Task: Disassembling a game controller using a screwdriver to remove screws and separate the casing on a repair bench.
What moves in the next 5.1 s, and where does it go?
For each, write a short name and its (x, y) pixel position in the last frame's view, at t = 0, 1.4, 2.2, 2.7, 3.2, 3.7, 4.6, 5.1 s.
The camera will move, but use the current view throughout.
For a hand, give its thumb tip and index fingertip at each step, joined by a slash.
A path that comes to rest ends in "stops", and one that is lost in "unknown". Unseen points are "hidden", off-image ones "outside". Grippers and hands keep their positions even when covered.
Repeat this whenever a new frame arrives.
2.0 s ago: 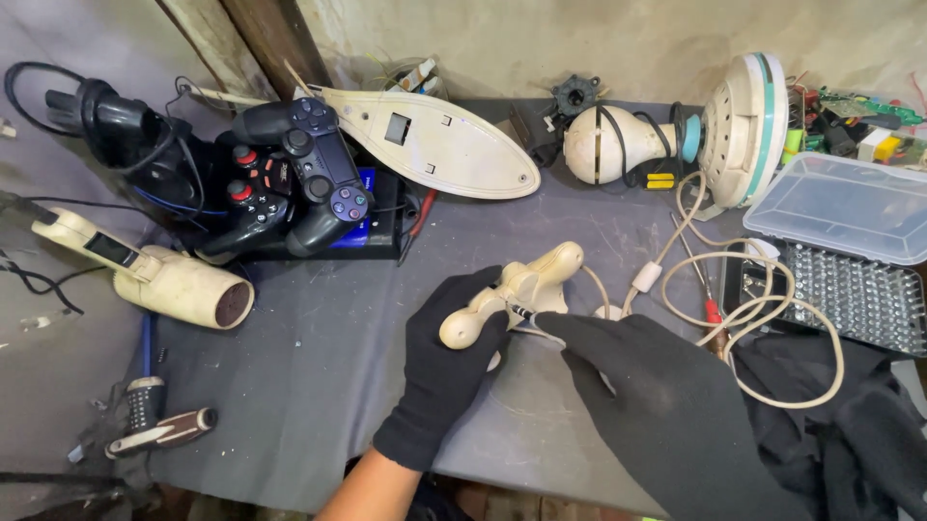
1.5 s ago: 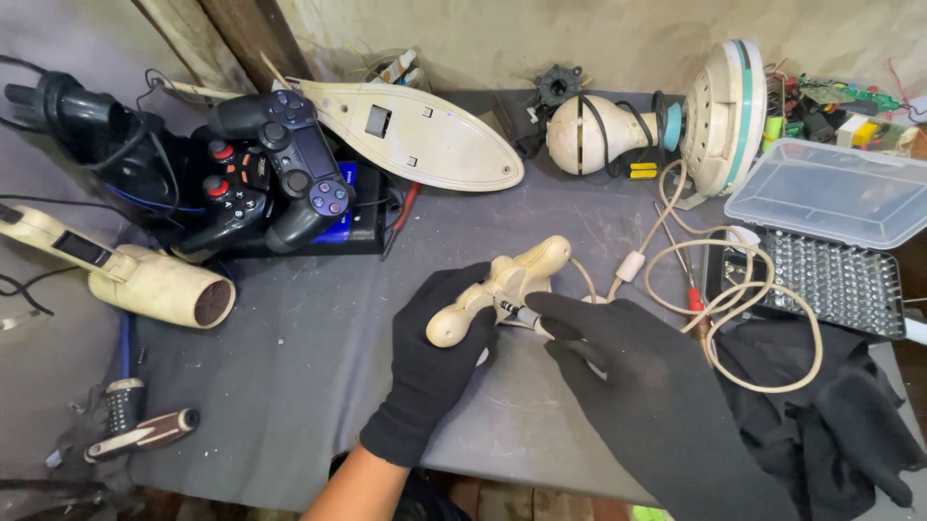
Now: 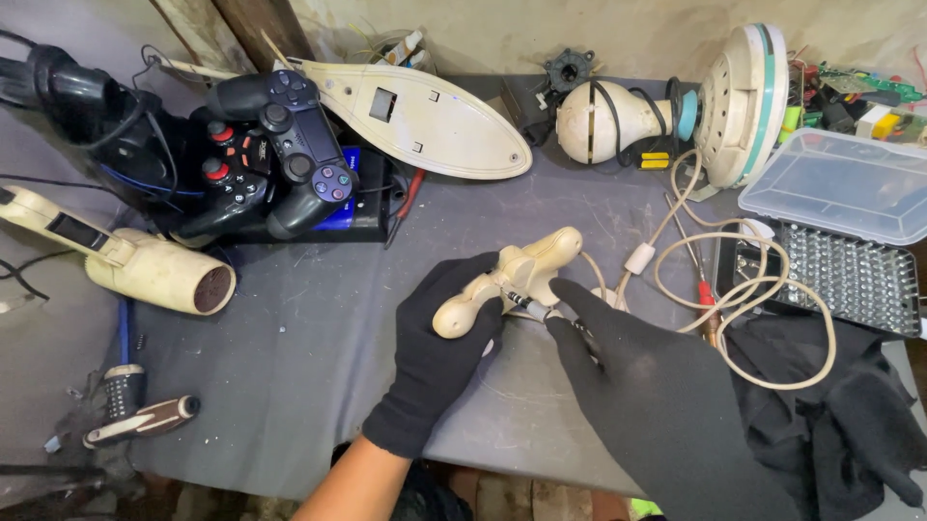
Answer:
cream wired game controller: (510, 282) (503, 318) (525, 308) (534, 321) (521, 329) (511, 357) (506, 349) (492, 351)
grey and black precision screwdriver: (558, 321) (626, 269) (652, 238) (638, 252) (631, 253) (589, 279) (582, 285) (610, 277)
left hand: (494, 298)/(494, 264) (419, 279)/(478, 265) (476, 344)/(513, 258) (443, 303)/(520, 260) (490, 363)/(497, 253) (546, 337)/(525, 264) (547, 338)/(523, 239) (509, 315)/(497, 233)
right hand: (561, 330)/(560, 285) (598, 294)/(607, 339) (596, 274)/(621, 304) (584, 272)/(599, 272) (584, 274)/(593, 278) (541, 303)/(555, 294) (551, 304)/(558, 294) (571, 307)/(575, 305)

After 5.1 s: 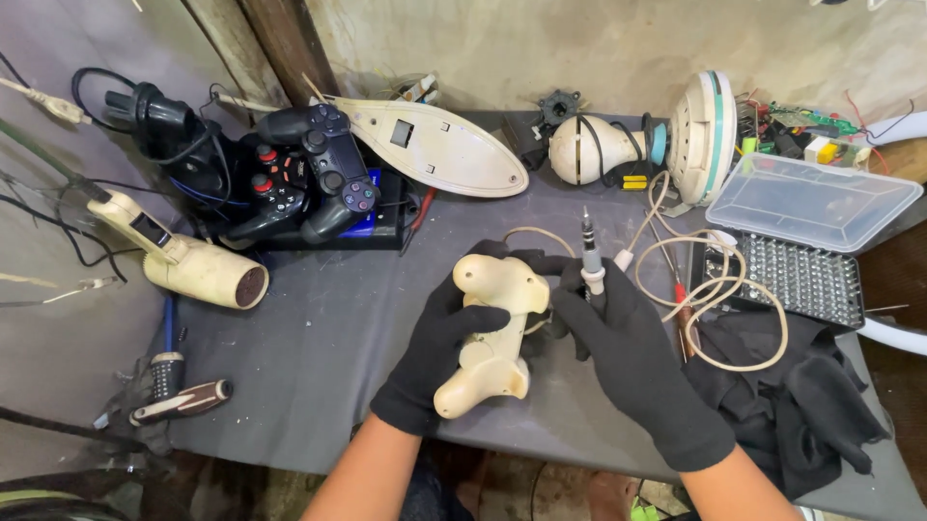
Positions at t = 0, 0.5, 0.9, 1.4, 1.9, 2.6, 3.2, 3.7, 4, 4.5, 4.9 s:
cream wired game controller: (494, 333) (493, 341) (475, 338) (482, 329) (485, 328) (488, 323) (486, 323) (484, 322) stops
grey and black precision screwdriver: (592, 269) (586, 274) (593, 284) (580, 315) (573, 317) (576, 304) (570, 309) (562, 309) (556, 300) (558, 302) (565, 304)
left hand: (508, 299)/(498, 235) (499, 316)/(497, 252) (475, 325)/(485, 271) (489, 316)/(490, 248) (499, 322)/(503, 256) (502, 319)/(505, 259) (501, 314)/(503, 258) (497, 311)/(499, 251) (493, 312)/(498, 250) (491, 302)/(490, 244) (500, 300)/(503, 261)
right hand: (560, 294)/(564, 293) (576, 281)/(556, 279) (609, 297)/(599, 261) (598, 329)/(587, 304) (587, 329)/(582, 308) (590, 307)/(583, 293) (575, 325)/(568, 298) (572, 324)/(570, 296) (574, 316)/(557, 296) (563, 310)/(556, 291) (572, 311)/(567, 299)

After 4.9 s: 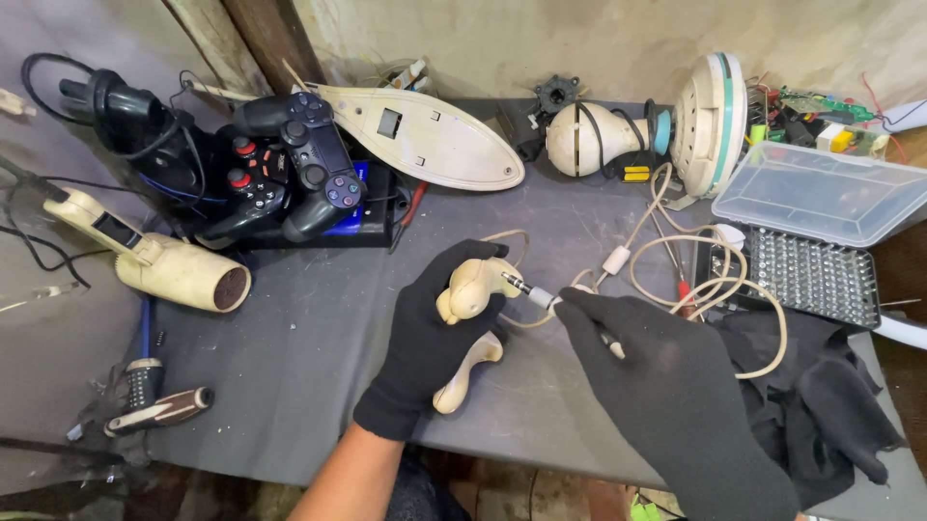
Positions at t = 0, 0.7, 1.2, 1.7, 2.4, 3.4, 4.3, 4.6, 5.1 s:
right hand: (569, 317)/(563, 304) (557, 322)/(557, 295) (551, 325)/(562, 295) (557, 318)/(574, 272) (569, 315)/(564, 289) (584, 325)/(574, 277) (591, 305)/(610, 238) (571, 325)/(602, 229) (579, 320)/(577, 257)

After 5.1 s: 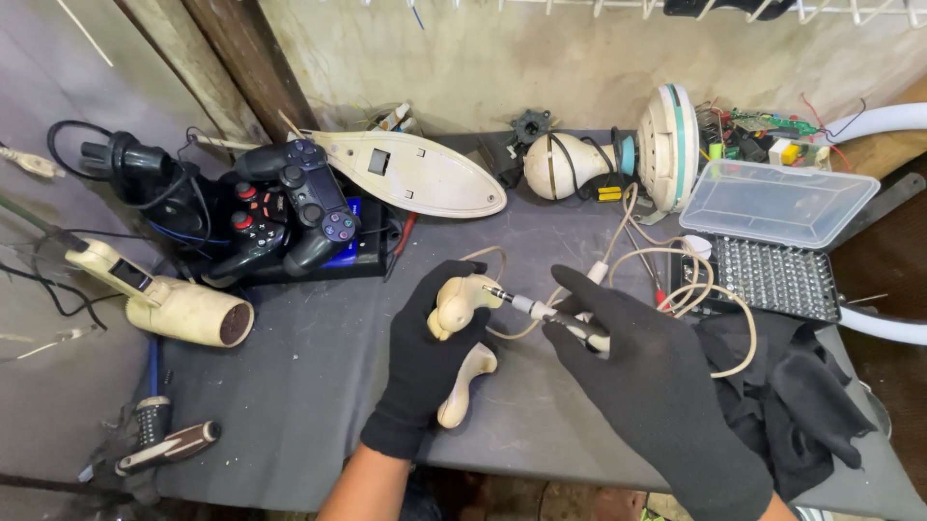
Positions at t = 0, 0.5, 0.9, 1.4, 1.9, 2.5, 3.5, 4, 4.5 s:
right hand: (560, 329)/(554, 272) (564, 322)/(559, 287) (555, 328)/(559, 299) (566, 332)/(556, 300) (567, 330)/(565, 272) (566, 339)/(562, 284) (597, 308)/(604, 260) (572, 323)/(581, 280) (599, 323)/(610, 253)

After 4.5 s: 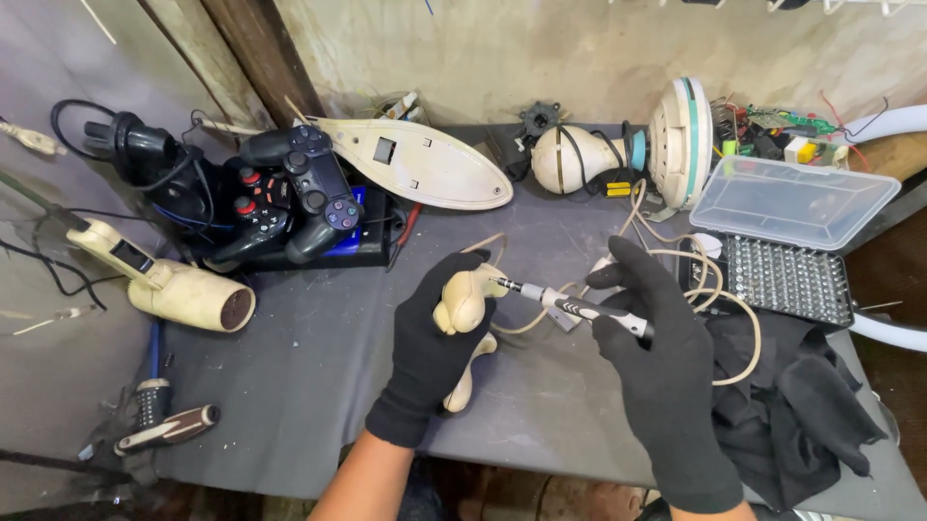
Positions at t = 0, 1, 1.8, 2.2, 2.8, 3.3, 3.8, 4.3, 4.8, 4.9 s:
grey and black precision screwdriver: (566, 302) (558, 308) (556, 313) (559, 311) (550, 314) (551, 314) (552, 315) stops
left hand: (489, 300)/(478, 265) (482, 302)/(469, 264) (481, 305)/(469, 264) (483, 309)/(469, 262) (480, 303)/(467, 260) (481, 305)/(469, 263) (473, 304)/(470, 267) (479, 326)/(474, 269) (483, 323)/(471, 264) (484, 314)/(472, 266)
right hand: (601, 317)/(614, 246) (567, 319)/(583, 259) (579, 297)/(567, 272) (569, 310)/(576, 265) (563, 318)/(556, 293) (554, 331)/(560, 283) (555, 333)/(559, 287) (566, 323)/(569, 292) (578, 318)/(574, 278) (570, 324)/(571, 278)

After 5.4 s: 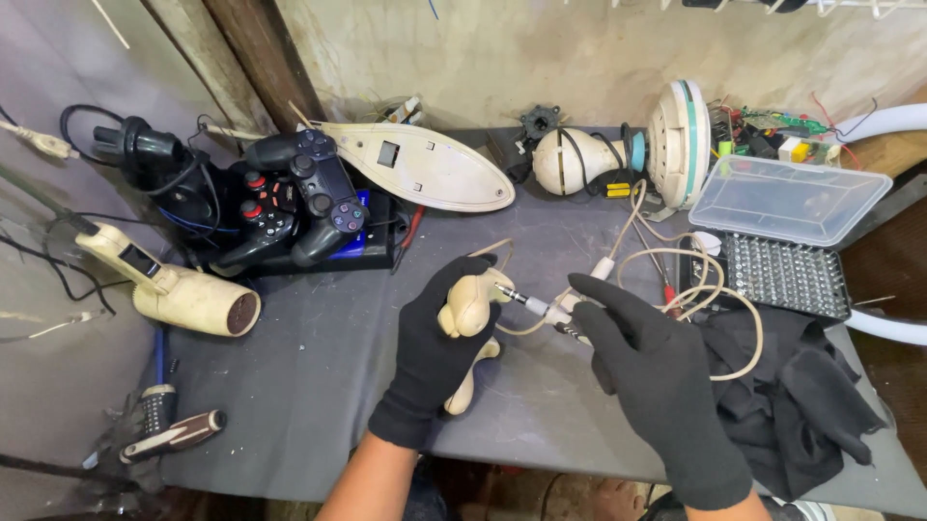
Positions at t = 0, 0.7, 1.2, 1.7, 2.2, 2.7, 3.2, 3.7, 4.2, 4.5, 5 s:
grey and black precision screwdriver: (559, 317) (564, 315) (568, 318) (557, 320) (556, 322) (566, 328) (582, 323) (566, 322) stops
left hand: (491, 308)/(481, 263) (493, 314)/(481, 263) (496, 318)/(485, 265) (492, 305)/(483, 266) (493, 307)/(482, 269) (498, 314)/(499, 278) (501, 320)/(501, 276) (493, 322)/(492, 275) (493, 317)/(494, 277) (494, 324)/(490, 272) (499, 314)/(488, 269)
right hand: (580, 314)/(574, 282) (566, 334)/(572, 273) (568, 333)/(574, 280) (566, 329)/(556, 296) (561, 331)/(558, 308) (573, 334)/(567, 318) (584, 333)/(591, 291) (578, 334)/(571, 295) (572, 331)/(569, 301) (580, 326)/(582, 292) (584, 329)/(583, 304)

